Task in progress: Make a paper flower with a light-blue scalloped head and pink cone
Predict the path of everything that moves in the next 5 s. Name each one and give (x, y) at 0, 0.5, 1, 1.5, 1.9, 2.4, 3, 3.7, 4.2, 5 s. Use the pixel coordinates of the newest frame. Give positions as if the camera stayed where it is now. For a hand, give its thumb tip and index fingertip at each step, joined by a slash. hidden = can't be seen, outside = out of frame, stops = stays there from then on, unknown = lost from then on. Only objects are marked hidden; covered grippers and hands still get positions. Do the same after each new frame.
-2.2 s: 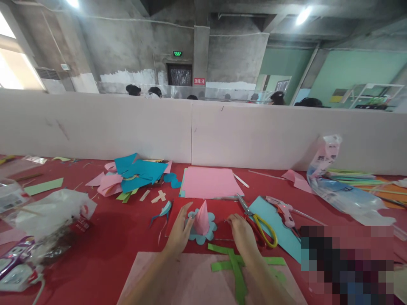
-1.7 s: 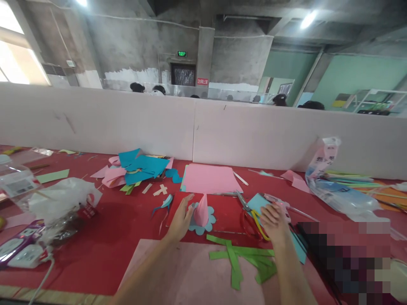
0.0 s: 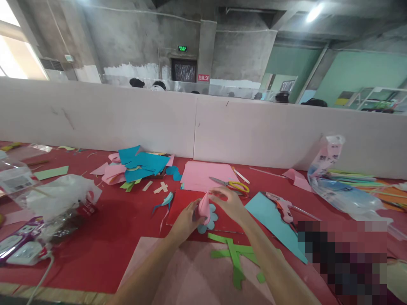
paper flower with pink cone and light-blue scalloped base: (205, 211) (214, 198) (229, 199) (215, 202) stops
left hand: (204, 218)/(202, 200) (192, 204)/(194, 195) (183, 205)/(185, 194) (191, 207)/(189, 195) (193, 211)/(189, 200) (192, 211)/(189, 200) (200, 196)/(201, 190) (203, 206)/(209, 194) (203, 207)/(209, 197) (215, 207)/(211, 190)
right hand: (212, 196)/(209, 192) (222, 187)/(219, 184) (240, 185)/(236, 183) (234, 196)/(229, 190) (236, 214)/(234, 204) (233, 215)/(233, 205) (234, 213)/(233, 206) (230, 210)/(227, 201) (228, 214)/(220, 203) (228, 213)/(220, 205)

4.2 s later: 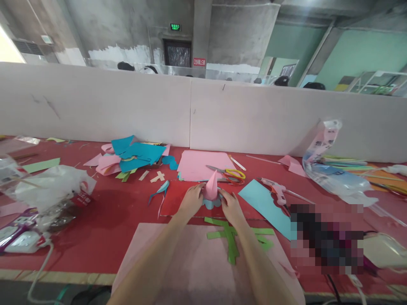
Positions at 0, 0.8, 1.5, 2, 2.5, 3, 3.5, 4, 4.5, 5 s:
pink hot glue gun: (277, 190) (277, 190) (277, 190) (277, 190) (277, 190) (277, 190) (274, 185) (276, 188) (273, 170) (238, 186)
left hand: (200, 194)/(206, 184) (211, 193)/(207, 177) (212, 194)/(201, 174) (194, 188)/(197, 184) (196, 193)/(200, 189) (191, 181)/(193, 183) (190, 182)/(192, 185) (192, 183)/(196, 187) stops
right hand: (224, 199)/(217, 190) (224, 199)/(216, 192) (231, 195)/(226, 188) (223, 195)/(221, 193) (221, 196)/(219, 196) (246, 189)/(243, 187) (273, 185)/(276, 184) (275, 193)/(287, 194) (272, 179)/(278, 178) (239, 195)/(245, 191)

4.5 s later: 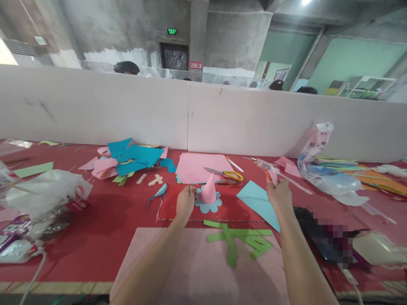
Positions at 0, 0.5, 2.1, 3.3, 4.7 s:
pink hot glue gun: (270, 171) (237, 187) (248, 183) (246, 184) (245, 185)
left hand: (192, 187)/(196, 190) (192, 186)/(196, 190) (208, 197)/(205, 184) (209, 193)/(203, 182) (205, 202)/(204, 201)
right hand: (270, 180)/(275, 179) (238, 197)/(243, 193) (246, 193)/(251, 189) (243, 195)/(248, 189) (242, 193)/(248, 189)

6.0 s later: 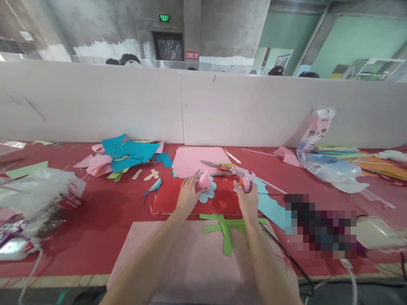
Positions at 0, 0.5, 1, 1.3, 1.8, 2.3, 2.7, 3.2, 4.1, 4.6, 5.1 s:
paper flower with pink cone and light-blue scalloped base: (205, 184) (198, 181) (198, 180) stops
pink hot glue gun: (244, 177) (240, 177) (236, 180) (236, 179) (236, 179) (235, 179) (232, 181) (225, 184) stops
left hand: (203, 188)/(199, 171) (196, 183)/(192, 174) (202, 197)/(202, 191) (202, 196)/(202, 192) (203, 193)/(202, 192) (198, 192)/(199, 192) (194, 190)/(196, 190) stops
right hand: (236, 182)/(245, 182) (234, 184)/(243, 182) (231, 186)/(239, 183) (231, 186)/(239, 183) (232, 186)/(239, 183) (232, 186)/(239, 184) (230, 189)/(235, 185) (226, 194)/(231, 187) (223, 192)/(227, 186) (222, 192)/(227, 186) (226, 192)/(230, 186)

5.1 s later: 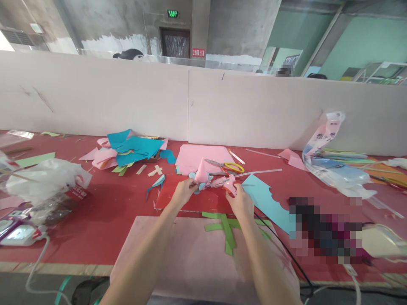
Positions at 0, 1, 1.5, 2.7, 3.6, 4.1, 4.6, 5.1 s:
pink hot glue gun: (227, 182) (238, 181) (242, 180) stops
left hand: (197, 187)/(199, 187) (199, 186)/(200, 187) (207, 192)/(211, 190) (202, 188)/(207, 187) (202, 185)/(205, 184) (198, 186)/(194, 186) (209, 191)/(212, 190) (202, 169)/(201, 164)
right hand: (229, 192)/(234, 186) (236, 188)/(244, 186) (239, 187)/(247, 186) (239, 187)/(247, 186) (239, 187)/(246, 186) stops

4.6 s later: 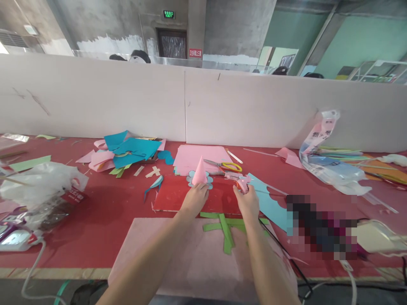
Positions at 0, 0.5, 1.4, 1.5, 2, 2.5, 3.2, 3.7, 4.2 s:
pink hot glue gun: (240, 180) (240, 179) (241, 180) (241, 180) (241, 179) (239, 179) (237, 179) (221, 182) (220, 182)
left hand: (207, 191)/(210, 190) (199, 169)/(198, 164) (203, 159)/(203, 153) (203, 160)/(204, 153) (198, 165)/(198, 157) (198, 193)/(196, 189) (193, 188)/(194, 188) (192, 187)/(195, 186) (191, 185)/(194, 184)
right hand: (236, 187)/(244, 185) (238, 186)/(243, 187) (238, 186)/(242, 187) (237, 186)/(242, 187) (237, 186)/(242, 187) (237, 187)/(242, 187) (233, 186)/(238, 185) (221, 191)/(227, 184) (220, 191)/(226, 184)

